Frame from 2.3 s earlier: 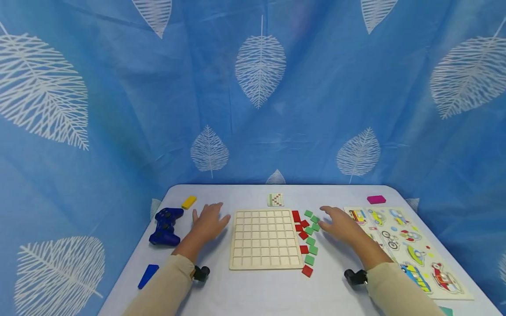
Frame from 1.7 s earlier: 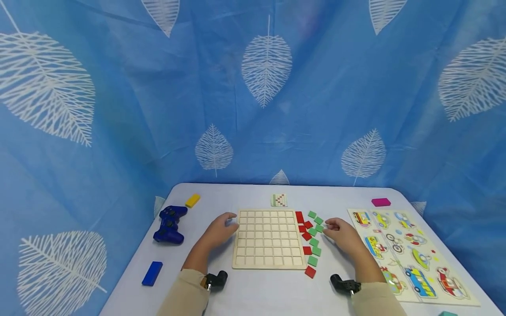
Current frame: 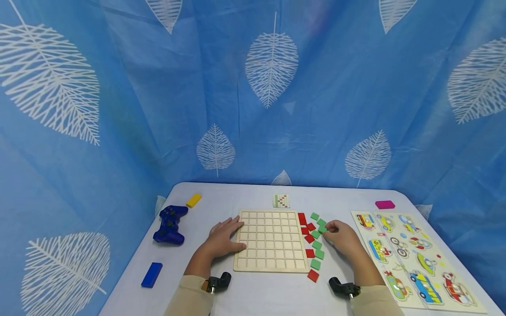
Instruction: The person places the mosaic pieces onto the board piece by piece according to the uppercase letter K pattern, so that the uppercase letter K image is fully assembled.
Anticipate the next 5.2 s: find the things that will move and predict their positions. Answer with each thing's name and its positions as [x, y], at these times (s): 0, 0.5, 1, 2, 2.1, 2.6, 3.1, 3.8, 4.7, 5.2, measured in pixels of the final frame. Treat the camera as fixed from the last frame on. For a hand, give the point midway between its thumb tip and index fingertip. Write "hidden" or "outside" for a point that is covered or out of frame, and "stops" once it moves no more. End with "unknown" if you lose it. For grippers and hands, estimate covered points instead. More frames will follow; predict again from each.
green square mosaic tile: [323, 229] [319, 226] [305, 221] [270, 213] [267, 212] [255, 210] [252, 213] stops
right hand: [326, 233] [323, 229] [308, 223] [274, 214] [271, 214] [258, 213] [257, 214] [257, 215] [257, 213] [274, 217]

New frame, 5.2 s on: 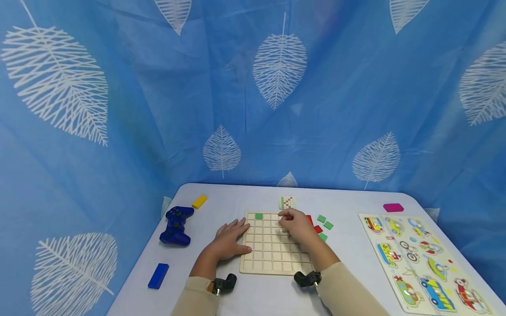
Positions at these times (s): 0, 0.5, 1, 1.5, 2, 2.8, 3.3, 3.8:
green square mosaic tile: [328, 226] [328, 225] [327, 225] [328, 226] [328, 226] [327, 222] [311, 216] [286, 215]
right hand: [281, 219] [318, 217] [334, 225] [333, 228] [333, 230] [331, 226] [314, 218] [290, 217]

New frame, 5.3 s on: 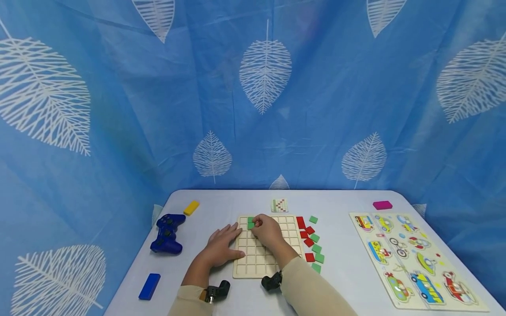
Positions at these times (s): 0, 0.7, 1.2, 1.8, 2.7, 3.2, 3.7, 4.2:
right hand: [254, 228] [256, 228] [259, 226] [300, 220] [318, 222] [317, 224] [317, 224] [314, 218]

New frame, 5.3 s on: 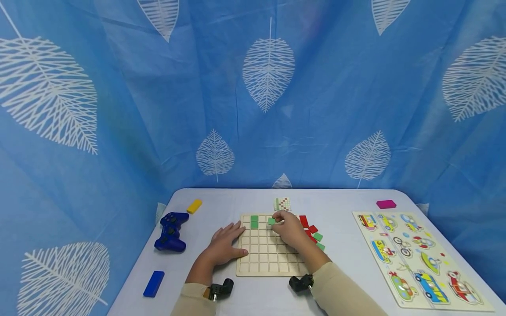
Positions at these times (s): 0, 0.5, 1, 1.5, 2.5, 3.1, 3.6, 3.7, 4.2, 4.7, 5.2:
green square mosaic tile: [271, 221] [257, 227] [255, 231] stops
right hand: [273, 223] [259, 229] [258, 233] [257, 234] [257, 234] [278, 226] [307, 228] [314, 228] [321, 235] stops

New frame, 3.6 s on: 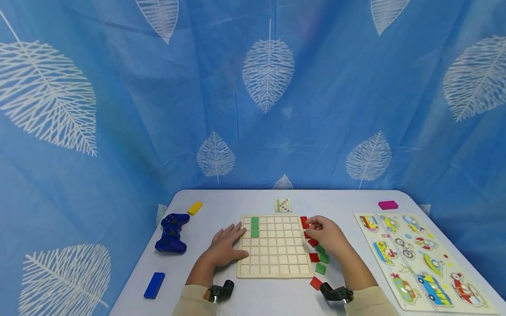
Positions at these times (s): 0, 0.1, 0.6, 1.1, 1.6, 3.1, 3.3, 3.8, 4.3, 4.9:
green square mosaic tile: [319, 237] [319, 237] [318, 237] [321, 236] [322, 236] [303, 231] [292, 232] [271, 236] [260, 237] [255, 241]
right hand: [308, 229] [315, 230] [322, 236] [325, 238] [324, 239] [305, 233] [294, 234] [272, 238] [260, 240] [257, 244]

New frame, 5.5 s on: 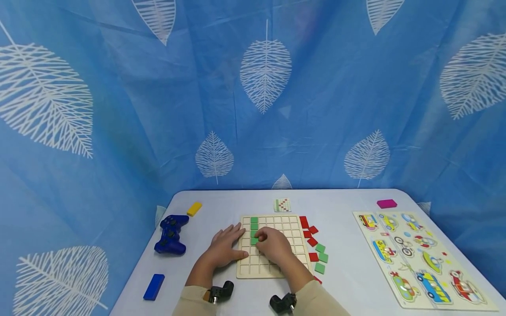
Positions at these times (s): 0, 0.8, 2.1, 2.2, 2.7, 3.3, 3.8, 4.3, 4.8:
green square mosaic tile: [320, 248] [320, 248] [320, 248] [320, 248] [324, 246] [326, 245] [327, 245] [323, 241] [304, 237]
right hand: [257, 242] [257, 246] [319, 243] [321, 244] [326, 245] [327, 247] [329, 249] [325, 244] [305, 241]

